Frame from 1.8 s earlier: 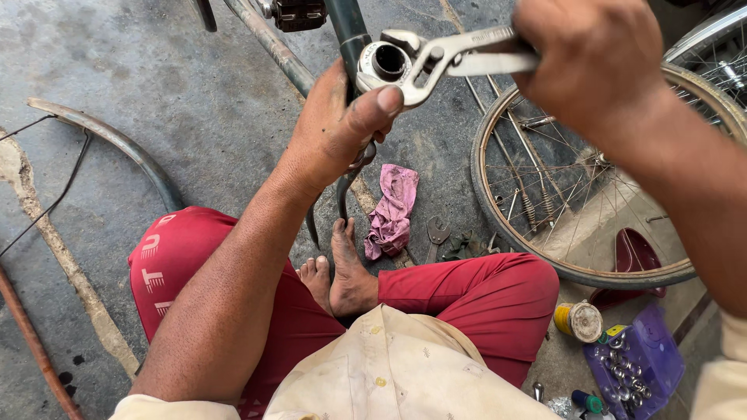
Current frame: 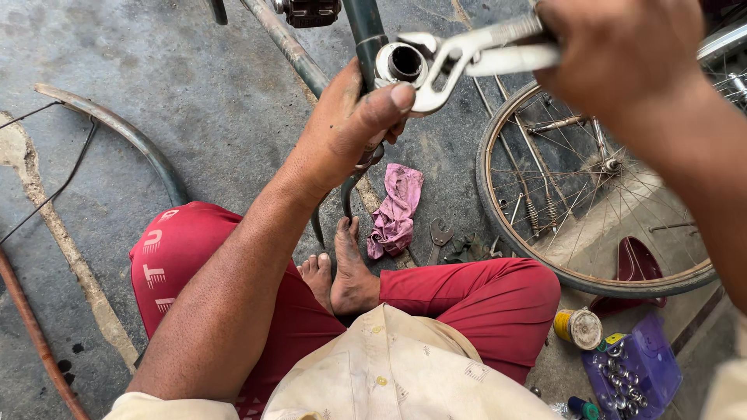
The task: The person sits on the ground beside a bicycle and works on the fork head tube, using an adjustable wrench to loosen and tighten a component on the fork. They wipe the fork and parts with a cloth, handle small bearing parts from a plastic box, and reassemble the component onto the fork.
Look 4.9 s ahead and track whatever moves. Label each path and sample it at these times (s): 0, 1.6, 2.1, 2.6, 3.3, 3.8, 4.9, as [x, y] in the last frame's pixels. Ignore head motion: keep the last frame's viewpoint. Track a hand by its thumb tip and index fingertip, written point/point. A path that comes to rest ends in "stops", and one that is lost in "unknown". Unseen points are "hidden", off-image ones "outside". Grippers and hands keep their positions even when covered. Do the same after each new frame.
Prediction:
silver adjustable pliers wrench: hidden hidden [476, 61] [461, 40] [395, 240] stops
pink cloth: [396, 210] [396, 210] [396, 210] [396, 210] [396, 210] [394, 209] [400, 140]
chrome headset ring nut: hidden hidden [407, 65] [407, 64] [390, 66] stops
left hand: [406, 95]/[410, 80] [432, 110]/[411, 69] [414, 97]/[413, 86] [422, 111]/[409, 73] [428, 98]/[409, 77] [414, 104]/[397, 89] [399, 110]/[388, 92]

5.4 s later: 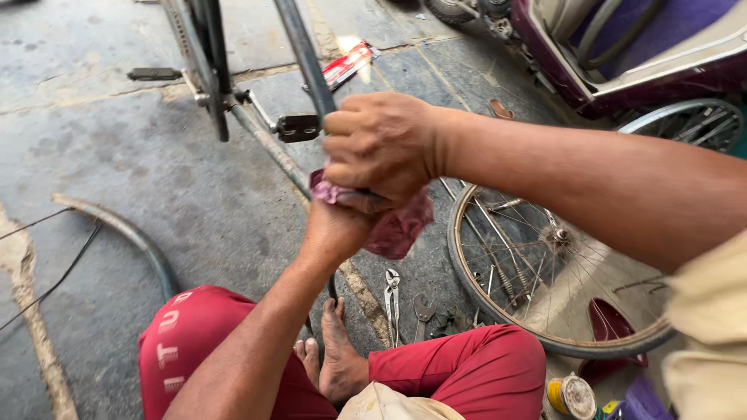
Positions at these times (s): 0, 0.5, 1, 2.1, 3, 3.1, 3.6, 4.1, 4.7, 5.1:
pink cloth: [385, 213] [355, 238] [350, 247] [352, 247] [386, 276] [377, 307] [400, 361] [546, 389] [474, 298] [471, 264]
left hand: [385, 196]/[375, 180] [386, 190]/[379, 168] [391, 194]/[383, 177] [391, 186]/[380, 177] [399, 186]/[381, 173] [403, 190]/[382, 186] [378, 275]/[345, 263] [425, 358]/[398, 354] [400, 393]/[381, 377] [329, 277]/[289, 241]
right hand: [349, 200]/[365, 171] [346, 202]/[357, 162] [327, 196]/[348, 151] [344, 168]/[377, 149] [417, 228]/[431, 221] [405, 271]/[419, 257] [400, 300]/[417, 293] [538, 311]/[545, 312] [477, 221]/[476, 207] [423, 187]/[410, 158]

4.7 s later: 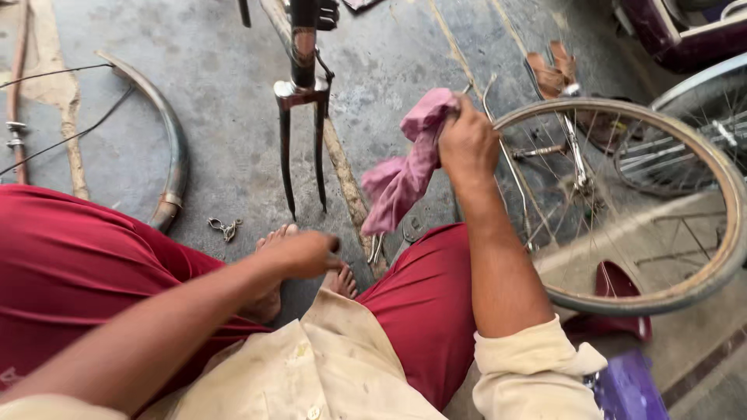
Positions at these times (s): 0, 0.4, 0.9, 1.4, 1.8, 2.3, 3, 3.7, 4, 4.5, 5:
pink cloth: [409, 161] [334, 34] [270, 1] outside outside outside outside [274, 20] outside [342, 105] [342, 105]
dark green bicycle frame: [301, 23] [301, 23] [301, 23] [301, 23] [301, 23] [301, 23] [301, 23] [301, 23] [301, 23] [301, 23] outside
bicycle fork with chrome crown: [302, 111] [302, 111] [288, 134] [278, 94] [259, 106] [251, 98] [234, 98] [260, 135] [265, 106] [274, 148] [266, 107]
left hand: [342, 268]/[332, 255] [282, 128]/[252, 87] [297, 132]/[301, 119] [305, 101]/[293, 98] [304, 111]/[320, 85] [291, 113]/[318, 69] [280, 113]/[306, 70] [300, 121]/[295, 100] [298, 119]/[296, 97] [323, 47]/outside [309, 33]/[314, 5]
right hand: [454, 113]/[459, 102] outside [257, 3]/outside outside outside outside outside [263, 34]/outside outside [291, 148]/[308, 115] [324, 124]/[329, 110]

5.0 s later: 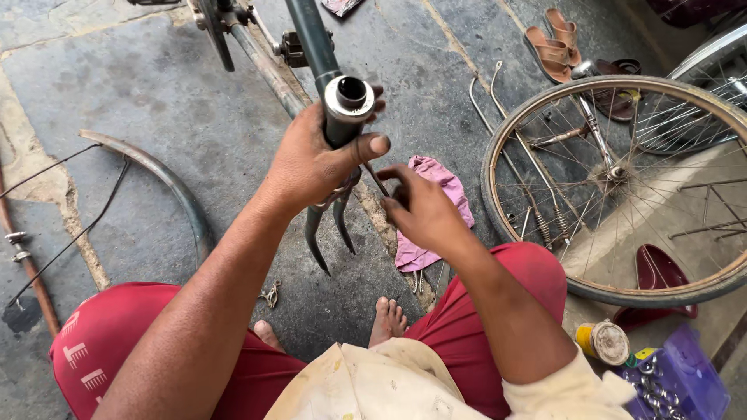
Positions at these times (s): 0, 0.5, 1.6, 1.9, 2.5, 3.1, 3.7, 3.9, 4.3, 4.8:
pink cloth: [438, 204] [438, 204] [438, 204] [438, 204] [438, 204] [438, 204] [427, 212] [423, 218] [408, 220] [408, 220]
dark green bicycle frame: [312, 35] [307, 29] outside [297, 2] outside [286, 51] [311, 142] hidden hidden hidden
bicycle fork with chrome crown: [330, 210] [330, 210] [312, 205] [336, 195] [316, 200] [316, 211] [291, 198] [291, 210] [296, 216] [296, 216]
chrome headset ring nut: [349, 98] [349, 98] [327, 45] [335, 46] [327, 54] [310, 110] hidden hidden hidden hidden
rusty spoked bicycle wheel: [619, 175] [619, 175] [619, 175] [619, 175] [619, 175] [619, 175] [619, 175] [619, 175] [619, 175] [604, 202]
left hand: [391, 146]/[371, 93] [385, 134]/[356, 114] [354, 104]/[340, 83] [357, 99]/[341, 82] [345, 107]/[333, 91] [348, 149]/[343, 135] [333, 168]/[332, 145] [347, 204]/[347, 184] [352, 252]/[352, 235] [335, 265]/[331, 246]
right hand: [384, 202]/[383, 182] [380, 161]/[386, 120] [318, 157]/[290, 131] [300, 185]/[323, 154] [312, 200]/[303, 157] [311, 219]/[297, 181] [418, 239]/[422, 233] [390, 243]/[405, 238] [490, 274]/[502, 262] [537, 278]/[528, 276]

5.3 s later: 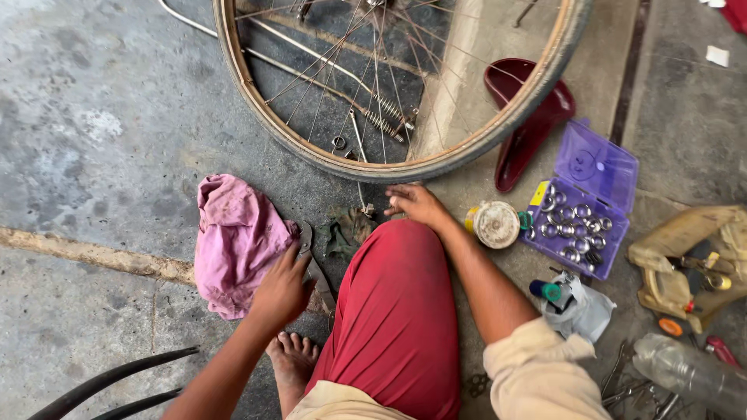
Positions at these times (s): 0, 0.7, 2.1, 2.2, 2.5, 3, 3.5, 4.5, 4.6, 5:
pink cloth: [237, 243] [237, 243] [227, 298] [218, 319] [225, 337] [203, 321] [189, 316] [187, 347] [204, 341] [186, 360]
chrome slotted lamp bracket: hidden hidden [181, 355] [182, 349] [185, 370] [184, 379] [184, 389] hidden hidden hidden
rusty spoked bicycle wheel: [394, 23] [408, 47] [350, 51] stops
left hand: [315, 277]/[307, 248] [352, 182]/[354, 165] [172, 374]/[178, 354] [178, 369]/[184, 347] [191, 383]/[193, 351] [188, 402]/[190, 373] [155, 403]/[177, 378] [127, 417]/[154, 382] [114, 416]/[155, 386] [117, 419]/[161, 380]
right hand: [389, 194]/[382, 183] [418, 195]/[403, 194] [187, 316]/[162, 288] [190, 358]/[159, 330] [205, 387]/[190, 349] [209, 391]/[185, 353] [184, 373]/[177, 343] [204, 400]/[164, 371] [202, 370]/[176, 341] [190, 392]/[155, 371]

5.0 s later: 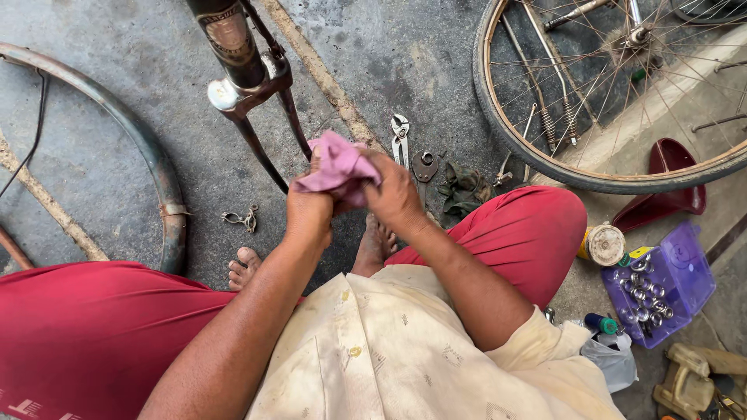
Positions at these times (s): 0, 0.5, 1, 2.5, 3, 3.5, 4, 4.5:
pink cloth: [338, 168] [352, 145] [387, 137] [401, 118] [341, 160] [407, 125] [346, 178] [357, 137]
chrome slotted lamp bracket: hidden [353, 189] [390, 187] [355, 162] [359, 164] [362, 165] hidden hidden
left hand: [320, 153]/[339, 159] [347, 175]/[353, 172] [393, 203]/[392, 198] [315, 154]/[358, 172] [344, 174]/[361, 183] [312, 153]/[360, 176] [319, 159]/[341, 174] [318, 147]/[340, 184]
right hand: [365, 178]/[361, 144] [373, 153]/[373, 145] [413, 126]/[410, 120] [430, 130]/[428, 127] [364, 184]/[361, 135] [437, 130]/[439, 115] [355, 180]/[352, 155] [368, 162]/[365, 155]

